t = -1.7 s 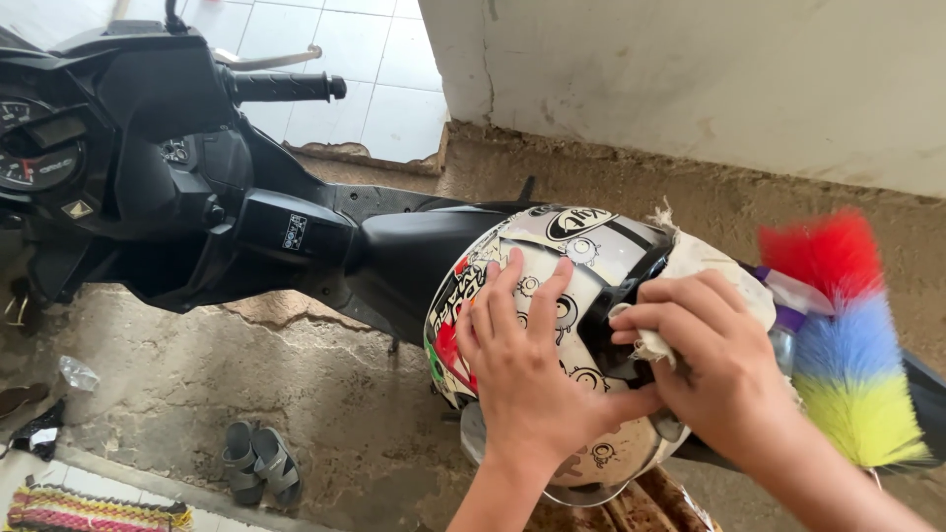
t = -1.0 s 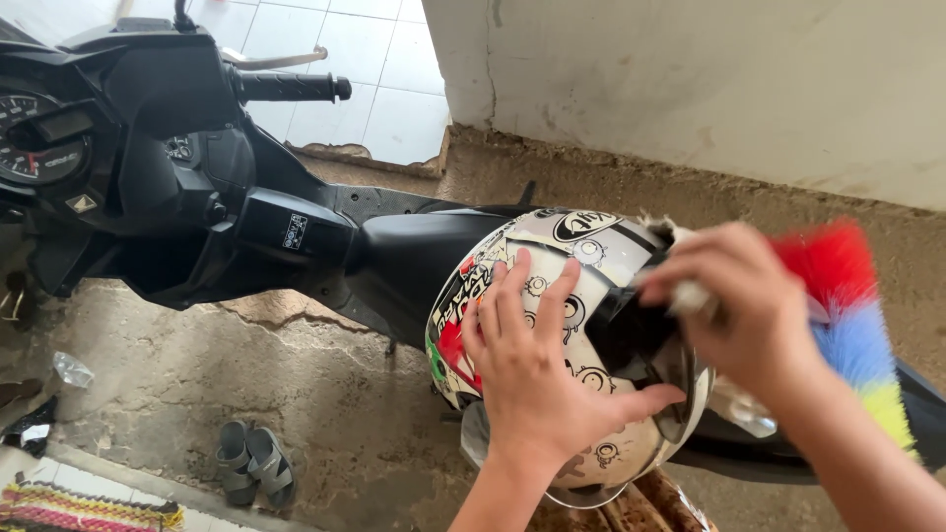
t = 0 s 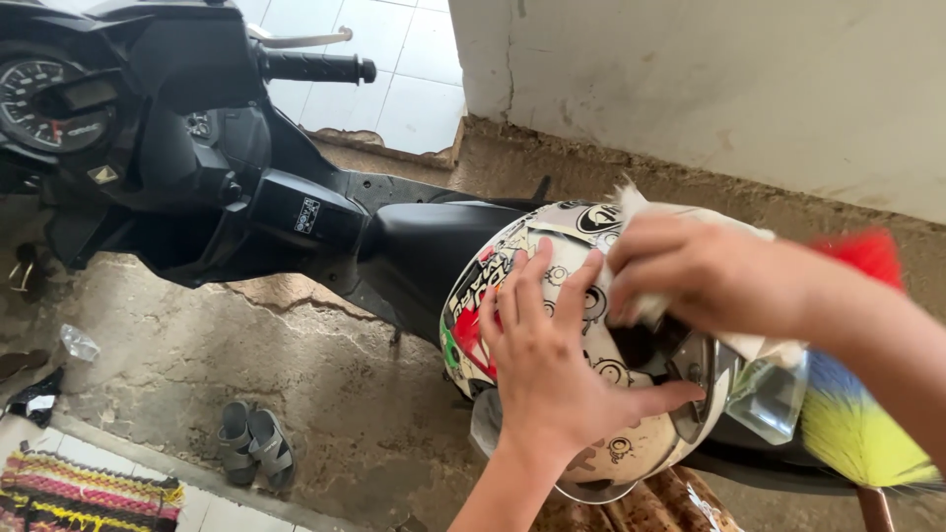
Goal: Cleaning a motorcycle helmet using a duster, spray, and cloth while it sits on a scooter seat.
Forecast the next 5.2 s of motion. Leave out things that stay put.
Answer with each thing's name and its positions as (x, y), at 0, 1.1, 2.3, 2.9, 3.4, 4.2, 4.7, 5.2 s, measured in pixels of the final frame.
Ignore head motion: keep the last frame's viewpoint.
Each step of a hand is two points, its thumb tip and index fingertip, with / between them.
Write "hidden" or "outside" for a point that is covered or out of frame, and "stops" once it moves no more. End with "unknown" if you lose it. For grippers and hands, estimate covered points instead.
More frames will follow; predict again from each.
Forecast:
white graphic motorcycle helmet: (582, 349) (575, 348) (577, 343) (574, 345) (574, 350) (567, 349) (563, 345) (560, 345)
off-white cleaning cloth: (687, 266) (674, 269) (687, 260) (696, 266) (693, 263) (674, 251) (671, 249) (664, 253)
left hand: (692, 392)/(589, 258) (649, 377)/(573, 248) (656, 387)/(562, 249) (652, 369)/(564, 242) (664, 383)/(519, 248) (668, 373)/(528, 246) (664, 366)/(525, 241) (656, 366)/(526, 244)
right hand: (667, 300)/(624, 310) (684, 393)/(631, 382) (670, 352)/(620, 324) (674, 380)/(619, 347) (724, 286)/(672, 267) (679, 320)/(635, 311) (667, 334)/(620, 313) (646, 377)/(599, 338)

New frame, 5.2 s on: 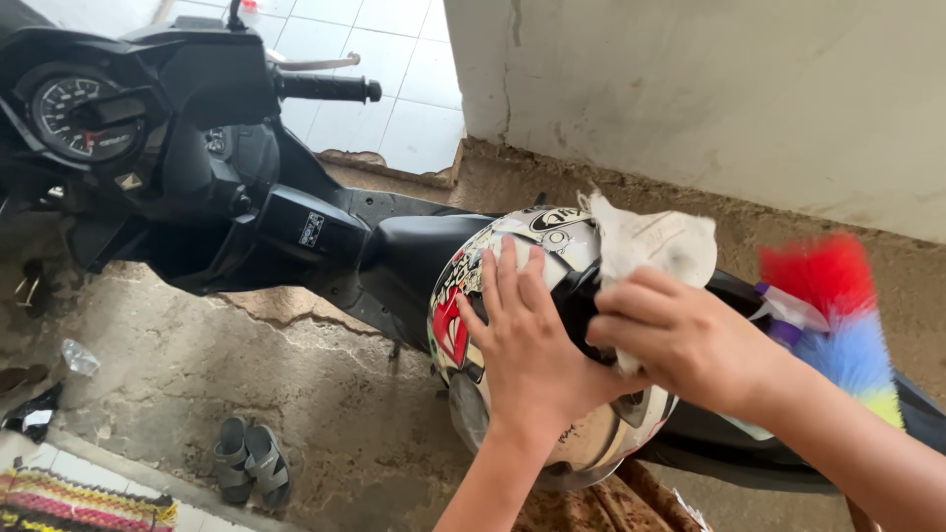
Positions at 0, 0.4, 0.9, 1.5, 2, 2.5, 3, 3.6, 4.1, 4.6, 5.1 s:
white graphic motorcycle helmet: (557, 346) (565, 348) (561, 346) (564, 349) (543, 353) (549, 352) (564, 351) (568, 343) (538, 360) (507, 364) (491, 358)
off-white cleaning cloth: (653, 257) (626, 261) (615, 250) (625, 255) (623, 295) (688, 321) (699, 299) (707, 307) (702, 316) (627, 304) (601, 298)
left hand: (649, 367)/(526, 250) (655, 371)/(525, 251) (652, 366)/(522, 253) (631, 366)/(507, 256) (512, 306)/(479, 256) (541, 275)/(515, 249) (584, 262)/(543, 239) (583, 247)/(543, 224) (506, 282)/(485, 242) (479, 287)/(472, 252) (482, 286)/(478, 253)
right hand: (638, 375)/(593, 337) (660, 279)/(608, 262) (644, 285)/(585, 283) (654, 277)/(607, 257) (618, 317)/(598, 295) (644, 406)/(613, 362) (651, 357)/(626, 316) (682, 385)/(643, 346) (702, 252)/(700, 241) (561, 373)/(518, 353) (567, 338)/(533, 315)

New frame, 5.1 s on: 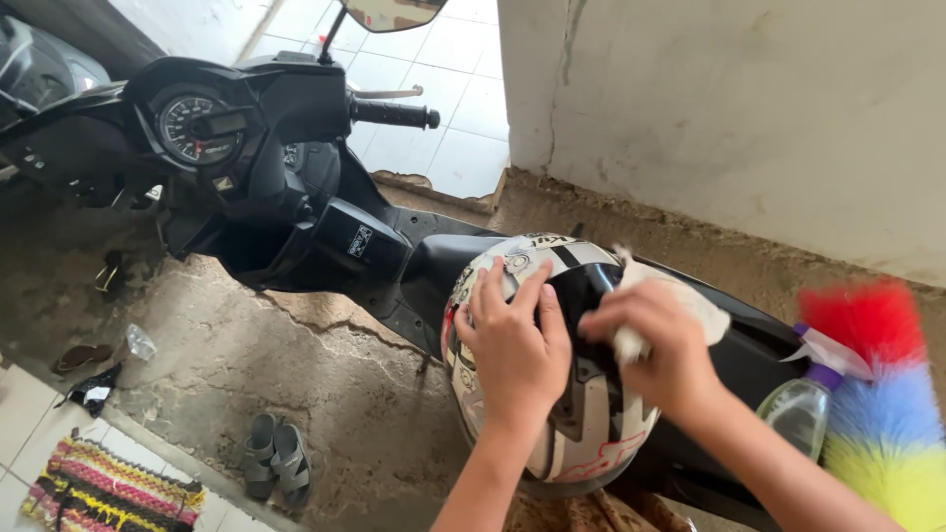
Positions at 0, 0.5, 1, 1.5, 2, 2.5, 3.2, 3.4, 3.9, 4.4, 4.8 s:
off-white cleaning cloth: (662, 310) (655, 299) (670, 322) (677, 349) (670, 327) (684, 329) (654, 333) (651, 331) (669, 350) (684, 344) (674, 329)
right hand: (625, 347)/(596, 323) (615, 320)/(584, 294) (612, 272)/(601, 258) (646, 373)/(637, 366) (637, 317)/(646, 312) (606, 241)/(612, 230) (650, 336)/(617, 310) (643, 348)/(620, 317) (653, 354)/(639, 330) (658, 360)/(654, 345) (660, 315)/(636, 295)

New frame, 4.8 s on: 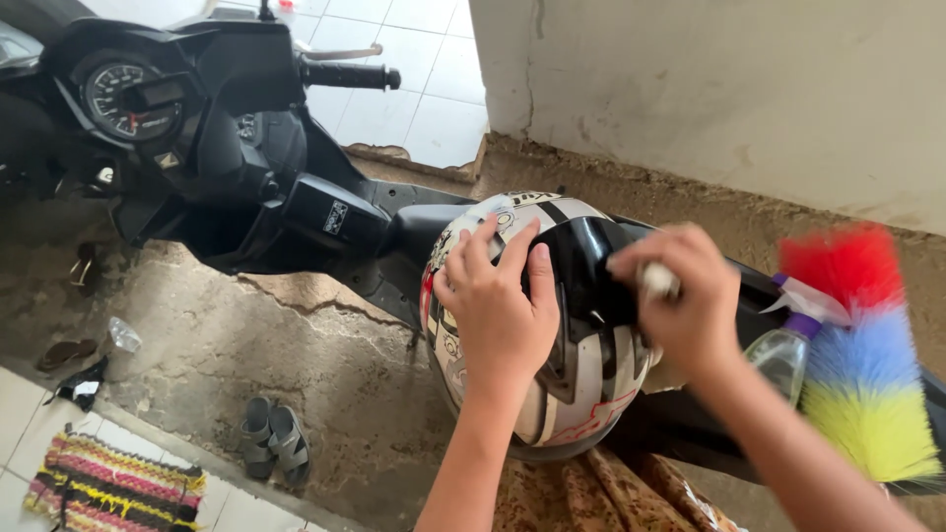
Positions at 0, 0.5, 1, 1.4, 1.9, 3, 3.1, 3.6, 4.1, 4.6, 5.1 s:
off-white cleaning cloth: (659, 293) (652, 294) (625, 275) (642, 283) (624, 254) (626, 265) (627, 263) (616, 275) (641, 248) (658, 280) (665, 268)
left hand: (540, 250)/(532, 223) (534, 247)/(531, 222) (544, 242)/(540, 217) (554, 246)/(547, 220) (545, 247)/(541, 222) (494, 248)/(498, 224) (496, 249)/(500, 227) (515, 249)/(514, 227) (537, 245)/(535, 221) (537, 244)/(537, 219) (531, 250)/(530, 227)
right hand: (645, 280)/(620, 260) (626, 249)/(598, 237) (614, 287)/(583, 276) (622, 291)/(598, 275) (606, 245)/(582, 228) (579, 276)/(552, 257) (577, 267)/(557, 251) (587, 275)/(565, 256) (599, 313)/(571, 290) (612, 357)/(573, 340) (646, 199)/(633, 186)

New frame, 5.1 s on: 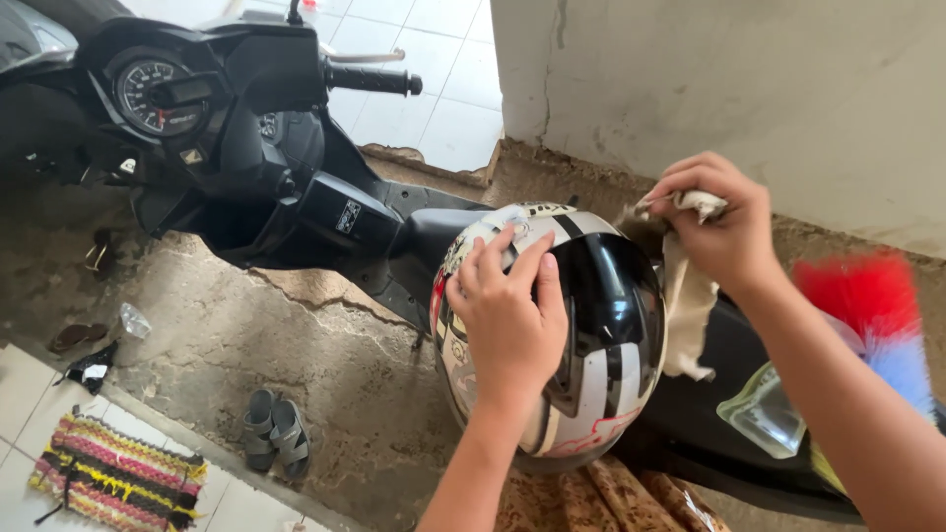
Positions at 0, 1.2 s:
white graphic motorcycle helmet: (548, 334) (513, 331)
off-white cleaning cloth: (686, 281) (658, 331)
left hand: (550, 260)/(549, 236) (463, 272)/(446, 243)
right hand: (668, 209)/(656, 196) (611, 289)/(609, 295)

